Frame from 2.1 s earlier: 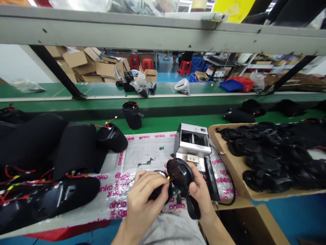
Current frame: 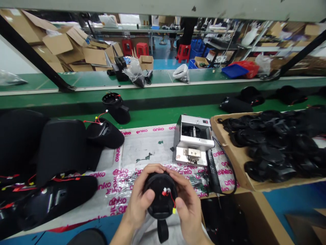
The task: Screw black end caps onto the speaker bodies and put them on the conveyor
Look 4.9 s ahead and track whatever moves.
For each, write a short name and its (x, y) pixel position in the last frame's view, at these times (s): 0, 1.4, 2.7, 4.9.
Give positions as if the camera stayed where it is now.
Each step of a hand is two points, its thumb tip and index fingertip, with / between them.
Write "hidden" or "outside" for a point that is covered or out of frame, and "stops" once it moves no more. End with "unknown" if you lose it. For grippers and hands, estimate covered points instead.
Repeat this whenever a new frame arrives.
black end cap with strap: (160, 195) (158, 170) (158, 169) (161, 185)
black cylindrical speaker body: (159, 198) (158, 175) (158, 173) (160, 187)
left hand: (155, 192)/(163, 175) (145, 171)/(149, 156) (157, 152)/(166, 154) (163, 160)/(175, 173)
right hand: (177, 197)/(172, 177) (168, 174)/(169, 165) (163, 185)/(170, 160) unknown

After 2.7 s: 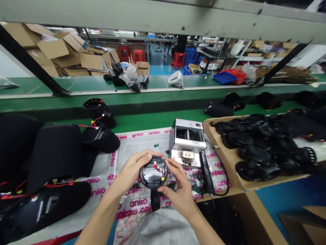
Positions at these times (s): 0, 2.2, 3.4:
black end cap with strap: (153, 171) (156, 186) (157, 185)
black cylindrical speaker body: (153, 176) (155, 189) (154, 189)
black electric screwdriver: (207, 173) hidden (158, 192)
left hand: (152, 154)/(160, 157) (158, 162)/(169, 175) (157, 162)/(170, 171)

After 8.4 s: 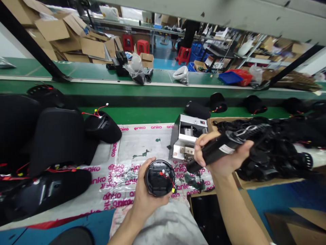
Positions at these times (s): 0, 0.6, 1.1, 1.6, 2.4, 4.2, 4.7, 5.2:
black end cap with strap: (160, 178) (163, 178) (163, 178) (164, 178) (160, 179) (162, 176) (160, 174) (140, 115)
black cylindrical speaker body: (159, 182) (162, 181) (163, 181) (164, 182) (160, 182) (160, 182) (159, 180) (145, 126)
black electric screwdriver: (224, 146) hidden hidden (201, 204) (251, 179) (214, 214) (209, 212) (247, 177)
left hand: (169, 187)/(150, 161) (171, 193)/(152, 161) (171, 193)/(151, 162) (171, 192)/(152, 162) (158, 200)/(155, 169) (161, 196)/(155, 185) (159, 193)/(156, 184) (148, 127)/(136, 117)

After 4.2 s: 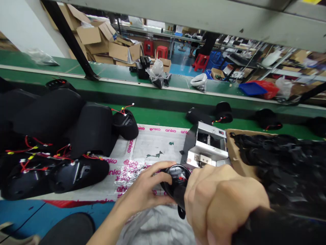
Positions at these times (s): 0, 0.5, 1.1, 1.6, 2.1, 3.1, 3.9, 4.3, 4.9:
black end cap with strap: (176, 180) (174, 177) (162, 116) (162, 94) (151, 92) stops
black cylindrical speaker body: (172, 185) (171, 183) (164, 127) (162, 104) (151, 103) stops
black electric screwdriver: (250, 225) (243, 223) (274, 198) (228, 180) (222, 181) stops
black cylindrical speaker body: (200, 117) (200, 117) (200, 117) (200, 117) (204, 120) (167, 177) (173, 182) (169, 175) (171, 180)
black end cap with strap: hidden hidden hidden hidden hidden (231, 186) (189, 167) (186, 164) (192, 167)
left hand: (176, 199)/(172, 187) (173, 196)/(172, 185) (167, 129)/(158, 118) (166, 99)/(154, 83) (204, 118)/(203, 112) (175, 184)/(152, 162) (179, 172)/(179, 176) (176, 173)/(176, 177) (178, 175)/(178, 177)
right hand: (242, 230)/outside (220, 238)/outside outside/(254, 190) (219, 159)/(218, 162) (226, 158)/(227, 157) (238, 183)/(227, 172) (193, 166)/(186, 158) (197, 163)/(186, 155) (202, 168)/(193, 156)

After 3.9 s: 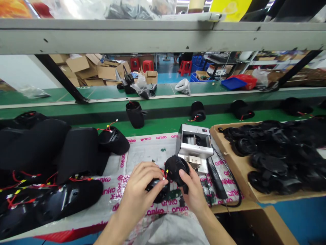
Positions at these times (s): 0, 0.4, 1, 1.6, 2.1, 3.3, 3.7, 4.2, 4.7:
black cylindrical speaker body: (158, 189) (155, 183) (156, 187) stops
black end cap with strap: (177, 171) (175, 169) (177, 171) (179, 174) (177, 179) stops
right hand: (179, 169)/(175, 162) (183, 165)/(175, 159) (184, 169)/(178, 159) (182, 187)/(175, 164) (178, 191)/(176, 165) (177, 182)/(178, 163) (176, 185)/(176, 162) (176, 189)/(174, 163) (181, 189)/(174, 163)

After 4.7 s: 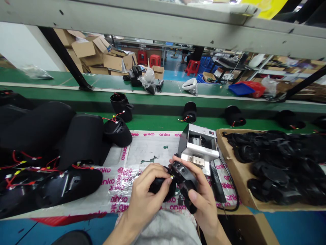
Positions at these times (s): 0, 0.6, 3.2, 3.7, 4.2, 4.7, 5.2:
black end cap with strap: (183, 178) (181, 182) (160, 183) (161, 183) (163, 176) stops
right hand: (189, 189)/(183, 162) (179, 198)/(183, 164) (161, 202)/(166, 168) (161, 201)/(166, 167) (175, 192)/(170, 161) (174, 179)/(172, 164) (174, 175)/(172, 163)

